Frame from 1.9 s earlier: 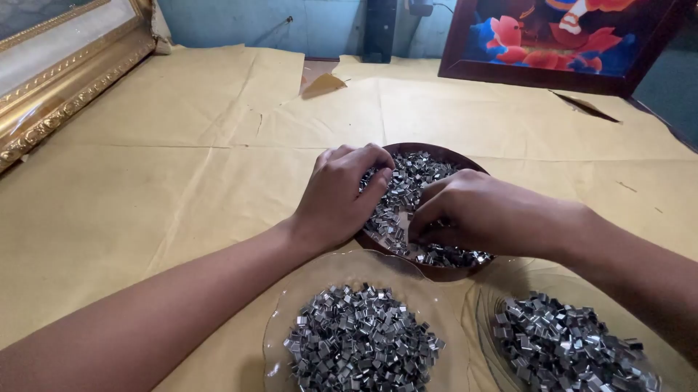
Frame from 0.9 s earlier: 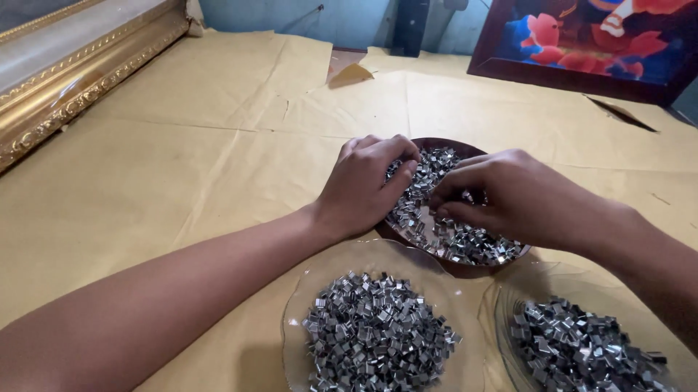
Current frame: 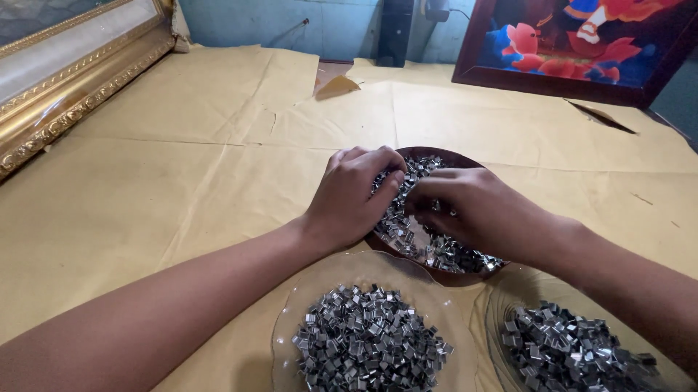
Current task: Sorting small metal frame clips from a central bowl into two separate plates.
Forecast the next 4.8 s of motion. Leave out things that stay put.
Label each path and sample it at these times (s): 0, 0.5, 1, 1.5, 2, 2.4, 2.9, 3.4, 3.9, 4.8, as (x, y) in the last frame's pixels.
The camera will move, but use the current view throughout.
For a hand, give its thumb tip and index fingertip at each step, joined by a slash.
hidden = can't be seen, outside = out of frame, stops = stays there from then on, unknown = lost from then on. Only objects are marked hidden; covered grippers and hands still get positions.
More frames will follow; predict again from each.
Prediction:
small metal frame clip: hidden hidden hidden (417, 235) (407, 255) (414, 259) hidden hidden hidden hidden
right hand: (420, 219)/(410, 207) (421, 230)/(407, 225) (427, 223)/(425, 216) (422, 242)/(418, 235) (414, 256)/(409, 261) (428, 250)/(406, 265) (414, 254)/(389, 246) (442, 213)/(450, 205) (421, 239)/(420, 235) (423, 250)/(423, 241)

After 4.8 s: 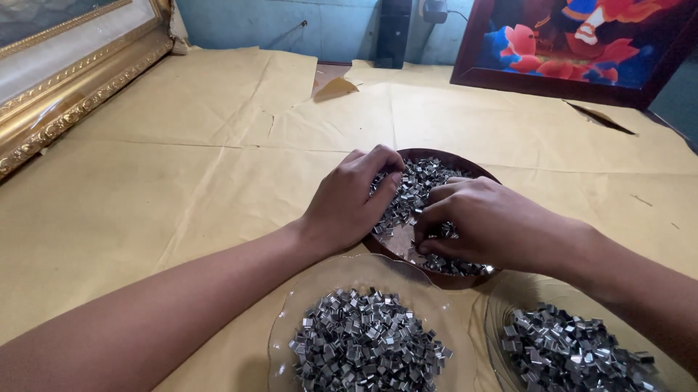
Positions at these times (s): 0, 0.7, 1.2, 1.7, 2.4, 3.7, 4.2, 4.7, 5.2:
small metal frame clip: (419, 246) (398, 298) hidden hidden hidden hidden hidden hidden hidden
small metal frame clip: hidden hidden hidden hidden hidden (411, 241) (402, 279) hidden hidden
right hand: (420, 252)/(421, 243) (402, 305)/(377, 300) (417, 247)/(401, 243) (438, 242)/(438, 237) (410, 238)/(403, 230) (417, 244)/(412, 236) (408, 283)/(389, 285) (434, 242)/(420, 234) (444, 218)/(428, 210)

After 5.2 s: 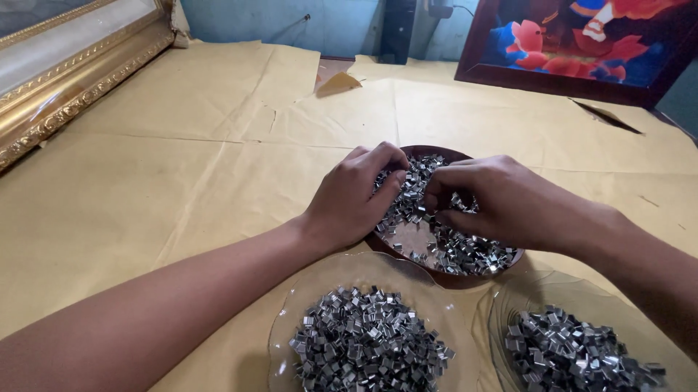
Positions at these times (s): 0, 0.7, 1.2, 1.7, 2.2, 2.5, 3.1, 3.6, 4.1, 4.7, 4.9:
left hand: (401, 173)/(404, 170) (402, 175)/(405, 171) (401, 175)/(405, 171) (420, 187)/(429, 180) (424, 208)/(416, 226) (425, 204)/(428, 216) (420, 197)/(425, 207) (423, 213)/(447, 229) (429, 211)/(438, 232) (424, 204)/(433, 220) (424, 206)/(433, 220)
right hand: (447, 216)/(431, 208) (436, 253)/(419, 243) (488, 183)/(492, 199) (489, 244)/(504, 259) (495, 187)/(465, 178) (476, 236)/(471, 246) (442, 244)/(441, 245) (454, 225)/(446, 218) (458, 231)/(456, 230) (454, 233)/(454, 234) (454, 221)/(455, 228)

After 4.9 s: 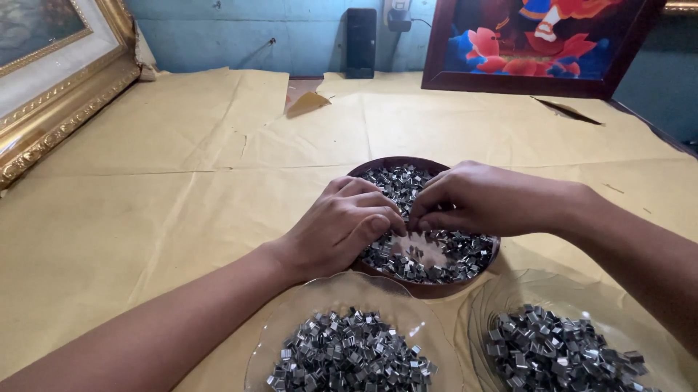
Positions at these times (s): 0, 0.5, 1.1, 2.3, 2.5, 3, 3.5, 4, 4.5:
small metal frame clip: hidden (407, 248) (385, 272) hidden hidden hidden hidden hidden hidden
left hand: (383, 219)/(399, 230) (374, 207)/(381, 221) (367, 196)/(384, 206) (435, 218)/(442, 215) (458, 245)/(478, 233) (450, 231)/(452, 232) (443, 251)/(439, 249) (426, 252)/(437, 251) (434, 248)/(438, 243)
right hand: (418, 230)/(421, 236) (413, 251)/(411, 251) (393, 277)/(386, 278) (444, 160)/(446, 174) (442, 162)/(442, 175) stops

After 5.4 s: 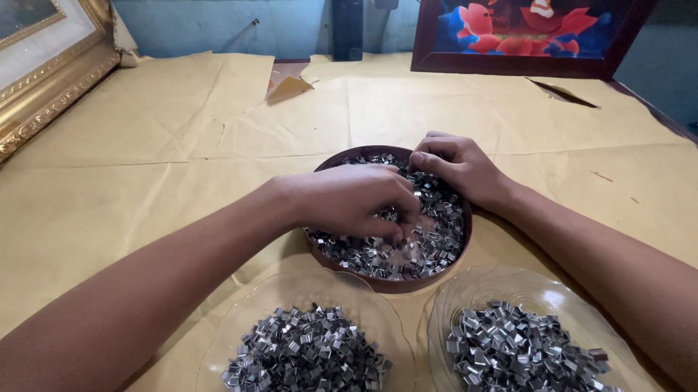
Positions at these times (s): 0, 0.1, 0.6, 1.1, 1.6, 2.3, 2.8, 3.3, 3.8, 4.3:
left hand: (403, 237)/(406, 237) (403, 224)/(419, 229) (403, 253)/(407, 252) (408, 229)/(409, 223) (394, 249)/(400, 250) (406, 251)/(410, 239) (473, 293)/(514, 270) (409, 253)/(421, 254) (409, 254)/(415, 256) (403, 245)/(407, 250)

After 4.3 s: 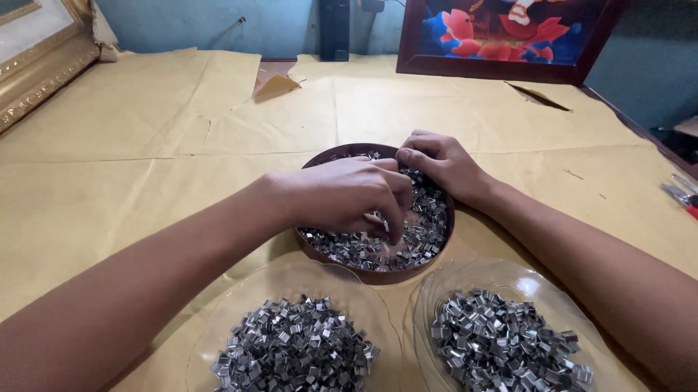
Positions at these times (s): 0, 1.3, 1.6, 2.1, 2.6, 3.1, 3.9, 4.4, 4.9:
small metal frame clip: hidden hidden hidden (383, 244) (385, 248) (465, 255) hidden hidden hidden
left hand: (388, 240)/(392, 244) (386, 242)/(383, 249) (382, 244)/(385, 250) (381, 248)/(381, 248) (383, 250)/(384, 252) (463, 257)/(477, 250) (334, 182)/(338, 169) (391, 189)/(391, 160) (381, 236)/(392, 225)

